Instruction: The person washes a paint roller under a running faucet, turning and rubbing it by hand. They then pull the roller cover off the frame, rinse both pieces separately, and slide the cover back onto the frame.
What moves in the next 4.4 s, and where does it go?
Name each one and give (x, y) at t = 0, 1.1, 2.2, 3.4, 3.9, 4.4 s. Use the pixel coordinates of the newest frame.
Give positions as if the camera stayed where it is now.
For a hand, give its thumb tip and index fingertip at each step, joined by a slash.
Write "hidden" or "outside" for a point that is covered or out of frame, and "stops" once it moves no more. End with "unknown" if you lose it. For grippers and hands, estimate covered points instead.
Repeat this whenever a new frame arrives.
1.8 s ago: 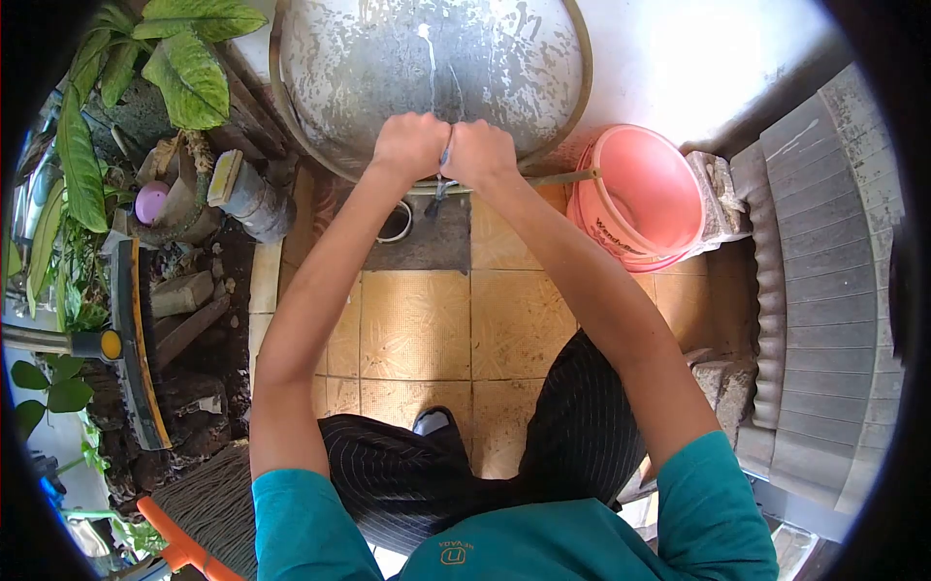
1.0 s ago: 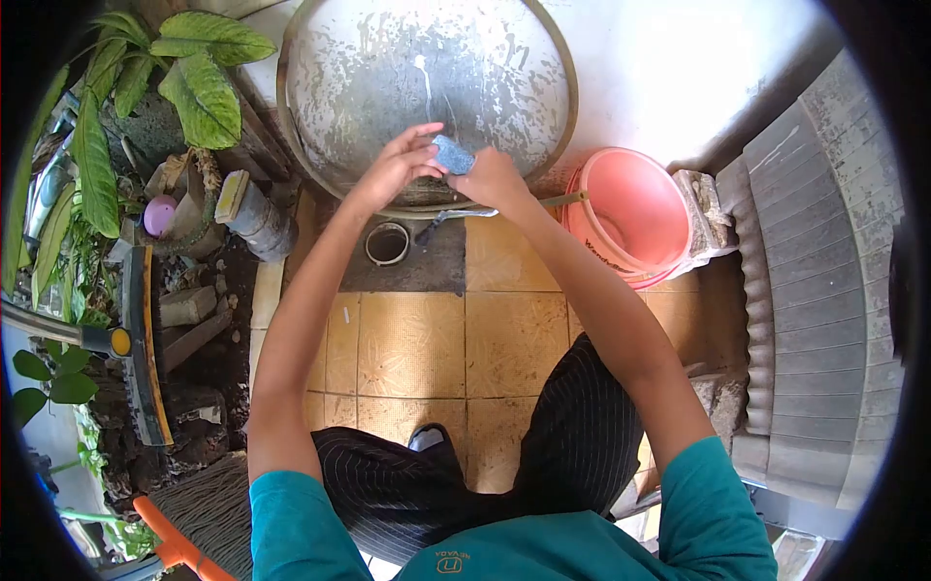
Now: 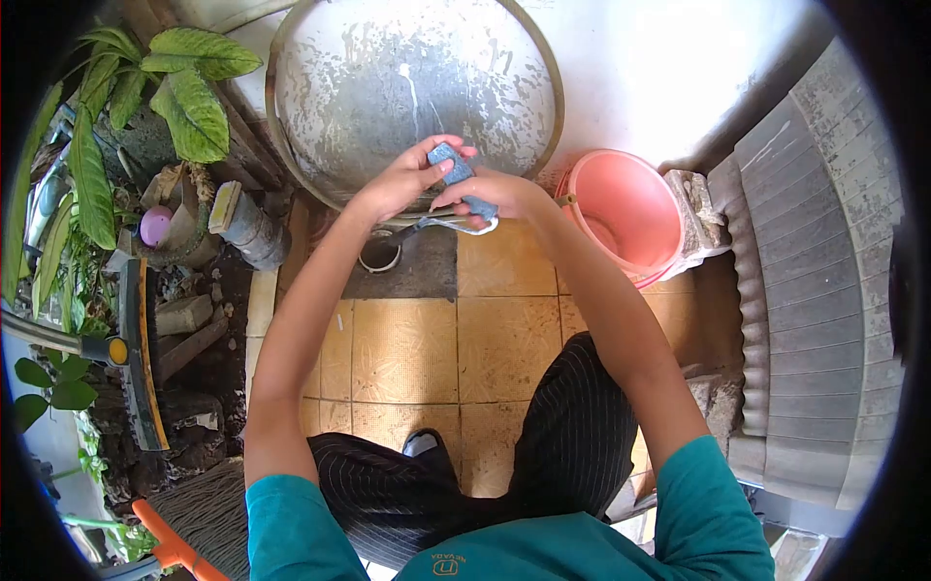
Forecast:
small blue paint roller with black handle: (468, 209) (468, 167) (470, 191) (444, 217) (469, 156) (421, 113)
left hand: (453, 161)/(465, 143) (464, 159)/(458, 133) (434, 173)/(447, 130) (422, 189)/(423, 176) (417, 154)/(401, 144) (366, 121)/(361, 135)
right hand: (444, 201)/(449, 203) (468, 170)/(483, 161) (454, 188)/(473, 186) (440, 192)/(451, 182) (438, 183)/(448, 159) (482, 189)/(508, 195)

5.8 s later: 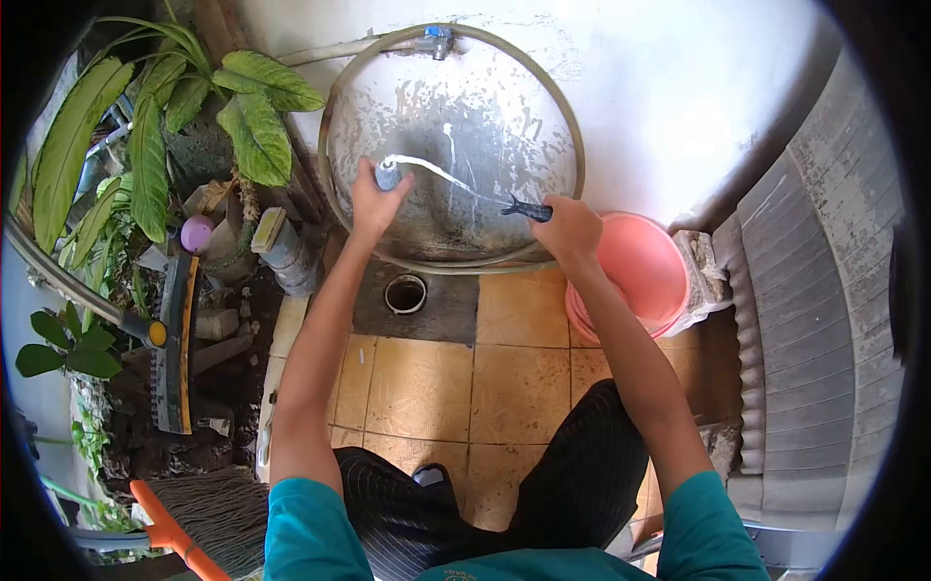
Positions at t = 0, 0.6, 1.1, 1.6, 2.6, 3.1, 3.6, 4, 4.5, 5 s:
small blue paint roller with black handle: (455, 183) (456, 182) (452, 178) (440, 178) (444, 183) (440, 185) (435, 186) (435, 186) (439, 184) (457, 174)
left hand: (409, 172)/(385, 167) (426, 148)/(444, 147) (429, 156)/(431, 158) (418, 153)/(429, 146) (426, 150)/(434, 140) (419, 153)/(432, 147) (412, 154)/(422, 148) (409, 153)/(418, 146) (415, 144)/(429, 143) (403, 164)/(410, 160)
right hand: (537, 214)/(547, 213) (530, 218)/(542, 217) (528, 215)/(538, 211) (507, 237)/(515, 234) (441, 254)/(462, 242) (438, 258)/(460, 243) (430, 260)/(451, 244) (428, 262)/(450, 245) (430, 260)/(453, 245) (448, 248)/(471, 234)

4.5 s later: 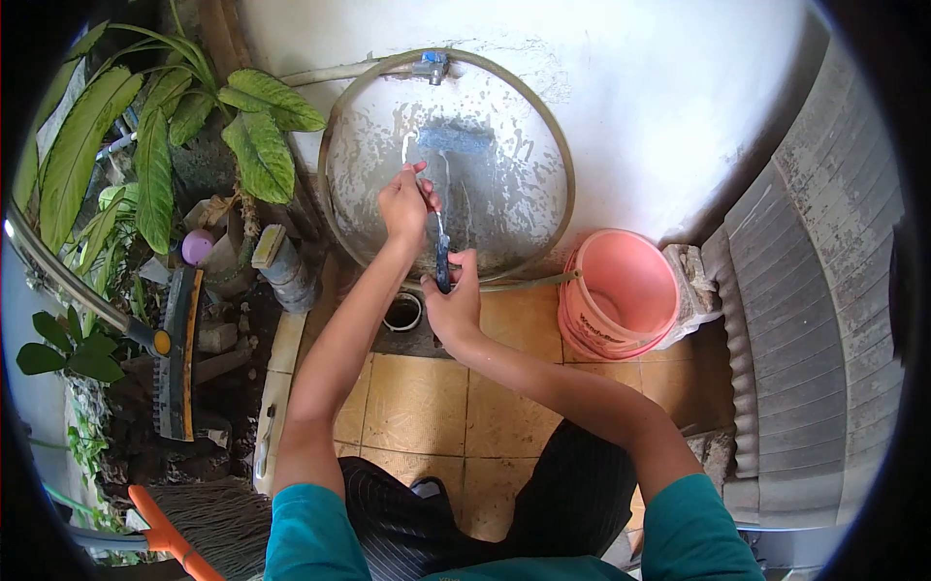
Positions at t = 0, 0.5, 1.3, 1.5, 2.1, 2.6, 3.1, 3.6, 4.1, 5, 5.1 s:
small blue paint roller with black handle: (435, 205) (452, 195) (469, 213) (470, 214) (469, 219) (447, 223) stops
left hand: (412, 166)/(426, 165) (400, 185)/(407, 181) (410, 191)/(408, 192) (414, 186)/(419, 182) (421, 188)/(428, 190) (434, 180)/(448, 174) (438, 183)/(445, 179) (434, 184)/(437, 176) (429, 185)/(432, 177) (438, 185)/(441, 174) (436, 182)/(442, 170)
right hand: (426, 278)/(448, 263) (443, 266)/(465, 252) (480, 241)/(492, 243) (482, 242)/(493, 243) (480, 237)/(489, 247) (464, 245)/(468, 264) (451, 262)/(461, 273) (439, 270)/(450, 278) (439, 270)/(449, 278) (449, 263)/(456, 274) (456, 256)/(457, 272)

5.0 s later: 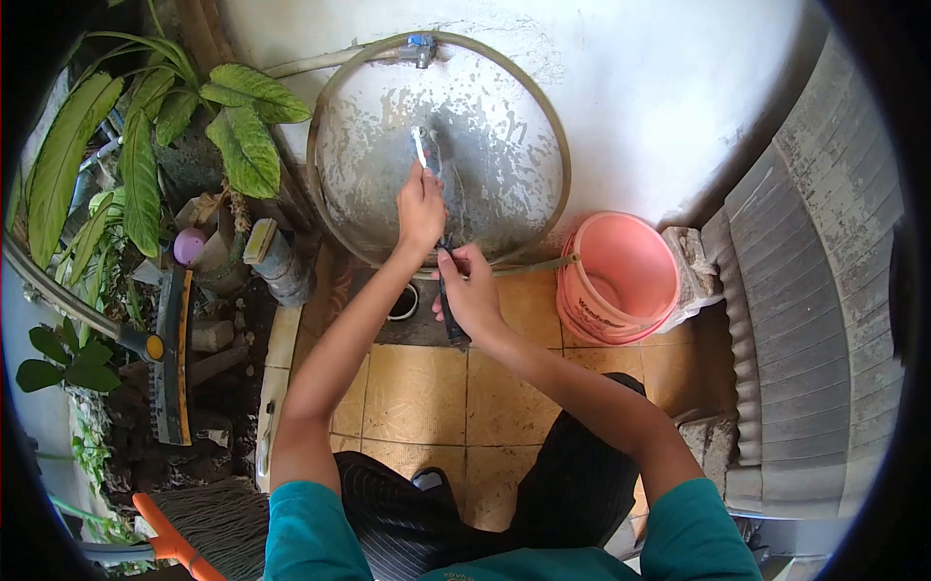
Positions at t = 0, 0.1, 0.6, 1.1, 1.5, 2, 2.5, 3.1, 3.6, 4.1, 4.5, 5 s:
small blue paint roller with black handle: (438, 215) (437, 212) (444, 234) (425, 247) (424, 243) (440, 242) (438, 237) (444, 238) (446, 238) (446, 241) (449, 240) (455, 251)
left hand: (428, 171)/(431, 160) (426, 168)/(432, 156) (441, 183)/(453, 200) (430, 238)/(431, 240) (427, 234)/(436, 242) (443, 235)/(454, 244) (440, 230)/(451, 240) (446, 230)/(458, 238) (449, 230)/(462, 241) (447, 224)/(462, 237) (453, 226)/(467, 240) (458, 233)/(475, 239)
right hand: (441, 251)/(450, 263) (449, 244)/(450, 260) (458, 178)/(440, 176) (420, 205)/(422, 197) (430, 211)/(418, 212) (438, 217)/(431, 214) (440, 209)/(428, 212) (443, 206)/(431, 210) (444, 203)/(434, 208) (447, 206)/(435, 206) (449, 204)/(439, 203) (453, 206)/(443, 211)

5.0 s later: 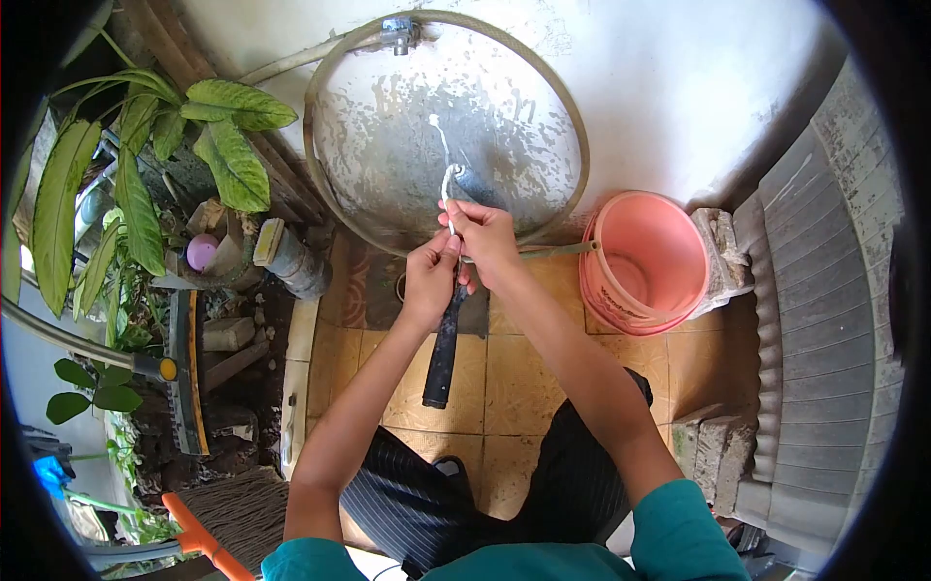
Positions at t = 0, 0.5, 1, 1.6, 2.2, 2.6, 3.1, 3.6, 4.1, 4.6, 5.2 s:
left hand: (457, 234)/(476, 238) (451, 234)/(468, 245) (453, 238)/(471, 242) (453, 244)/(462, 235) (458, 249)/(457, 240) (452, 248)/(457, 240) (450, 249)/(453, 238) (453, 255)/(455, 242) stops
right hand: (450, 204)/(442, 208) (447, 209)/(438, 210) (447, 214)/(433, 220) (444, 208)/(439, 209) (440, 203)/(435, 211) (439, 205)/(432, 212) (437, 208)/(425, 211) (433, 204)/(425, 216) (441, 198)/(431, 205) (446, 191)/(435, 196) (449, 185)/(439, 198)

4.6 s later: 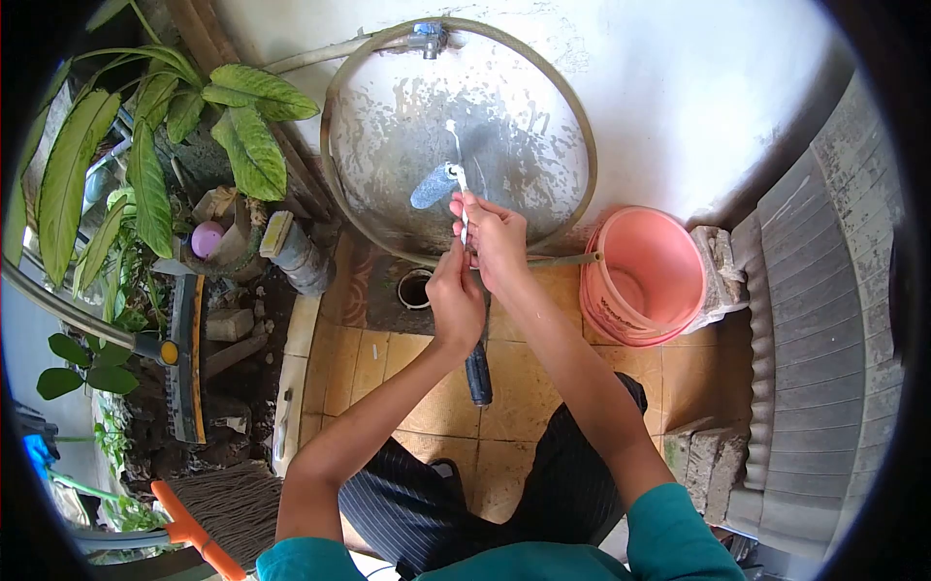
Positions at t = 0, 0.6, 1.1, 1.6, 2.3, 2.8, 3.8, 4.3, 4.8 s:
small blue paint roller with black handle: (467, 253) (471, 255) (474, 258) (473, 253) (448, 252) (444, 250) (454, 250) (467, 247) (465, 253)
left hand: (463, 258)/(466, 239) (467, 259)/(467, 238) (472, 267)/(474, 247) (469, 259)/(467, 234) (451, 240)/(467, 246) (441, 242)/(452, 250) (451, 243)/(469, 249) (464, 249)/(476, 253) (464, 252)/(480, 259)
right hand: (465, 193)/(453, 198) (468, 188)/(456, 199) (472, 187)/(469, 205) (477, 184)/(467, 196) (459, 211)/(444, 211) (446, 226)/(435, 221) (460, 209)/(450, 205) (472, 203)/(463, 202) (468, 202)/(462, 209)

